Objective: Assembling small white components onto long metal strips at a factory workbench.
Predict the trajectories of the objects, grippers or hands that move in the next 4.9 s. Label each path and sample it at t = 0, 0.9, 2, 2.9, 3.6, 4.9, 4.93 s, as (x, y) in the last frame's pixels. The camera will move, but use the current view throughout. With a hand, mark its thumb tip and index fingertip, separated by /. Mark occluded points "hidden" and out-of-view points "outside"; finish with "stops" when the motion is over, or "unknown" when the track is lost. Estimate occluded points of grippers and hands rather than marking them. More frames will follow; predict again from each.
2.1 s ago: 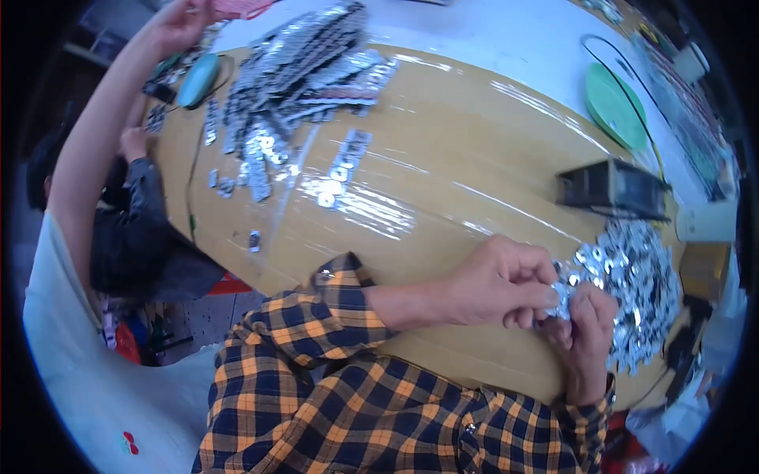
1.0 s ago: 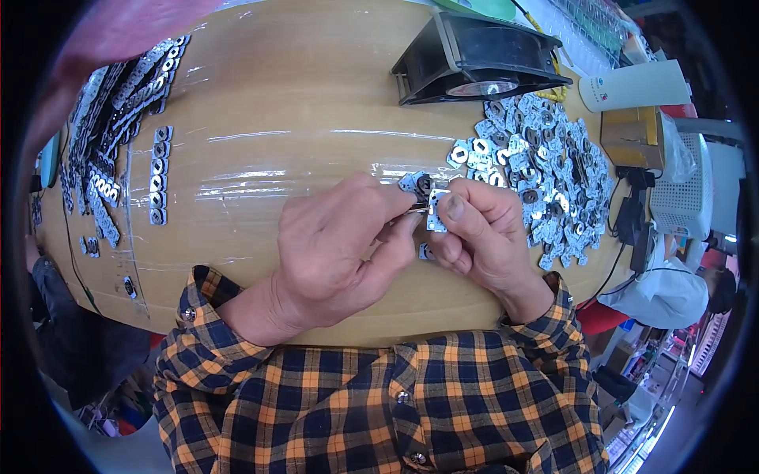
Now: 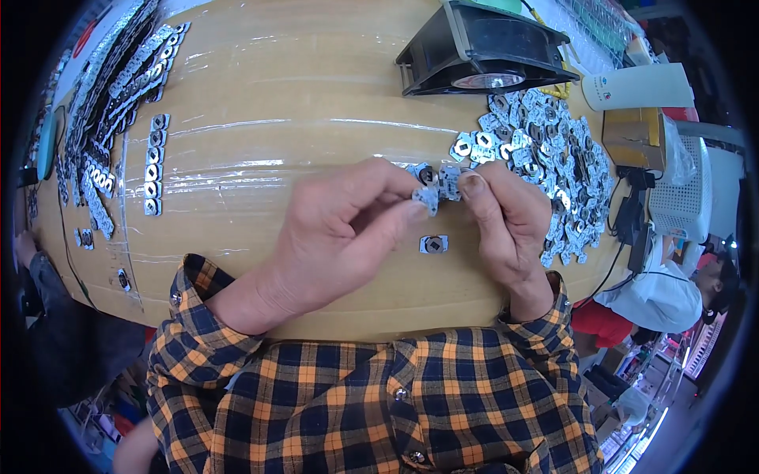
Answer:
long strip of small white circuit boards: (154, 165) (154, 165) (154, 165) (154, 165) (319, 234) (379, 245) (380, 244)
short end piece of white circuit board strip: (425, 199) (428, 210) (439, 204) hidden hidden hidden hidden
left hand: (409, 216)/(422, 203) (420, 217)/(424, 208) (424, 221)/(419, 214) (146, 144)/(129, 130) (302, 208)/(324, 192) (410, 237)/(407, 227) (409, 237)/(407, 226)
right hand: (468, 178)/(465, 193) (452, 196)/(441, 222) (505, 166)/(487, 197) (427, 197)/(431, 209) (478, 176)/(454, 204) (450, 201)/(440, 241) (453, 199)/(441, 239)

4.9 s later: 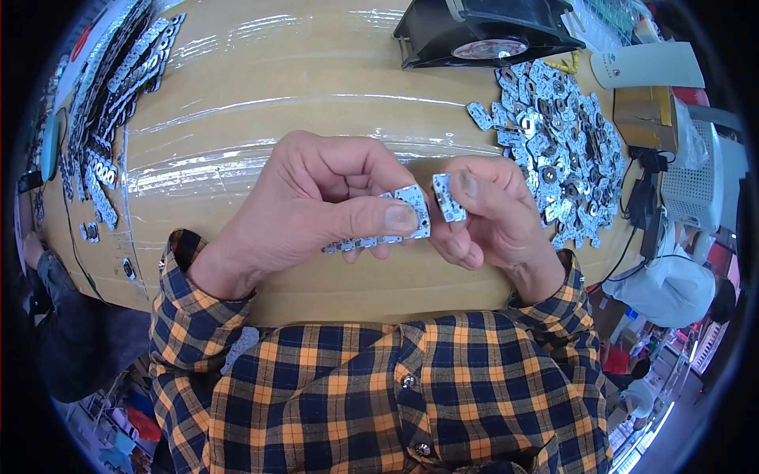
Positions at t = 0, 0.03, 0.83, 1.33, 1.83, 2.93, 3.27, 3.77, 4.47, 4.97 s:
long strip of small white circuit boards: (379, 223) (381, 222) (384, 175) (381, 177) (378, 216) (411, 181) (414, 194) (385, 195) (392, 180) (423, 180)
small white circuit board with dark ring: (448, 198) (451, 195) (437, 185) (442, 214) (433, 239) stops
small white circuit board with dark ring: hidden hidden hidden hidden hidden (434, 182) (434, 184) (440, 181) stops
left hand: (411, 213)/(409, 204) (410, 213)/(409, 202) (386, 183)/(402, 164) (387, 183)/(398, 161) (389, 219)/(402, 211) (383, 189)/(403, 171) (390, 199)/(410, 180) (407, 196)/(413, 178) (403, 189)/(405, 166) (397, 185)/(408, 167)
right hand: (455, 175)/(445, 218) (457, 173)/(446, 216) (445, 171)/(438, 201) (467, 151)/(467, 178) (432, 212)/(440, 224) (438, 169)/(432, 203) (440, 158)/(446, 196) (442, 186)/(443, 212) (460, 153)/(456, 196) (455, 162)/(441, 195)

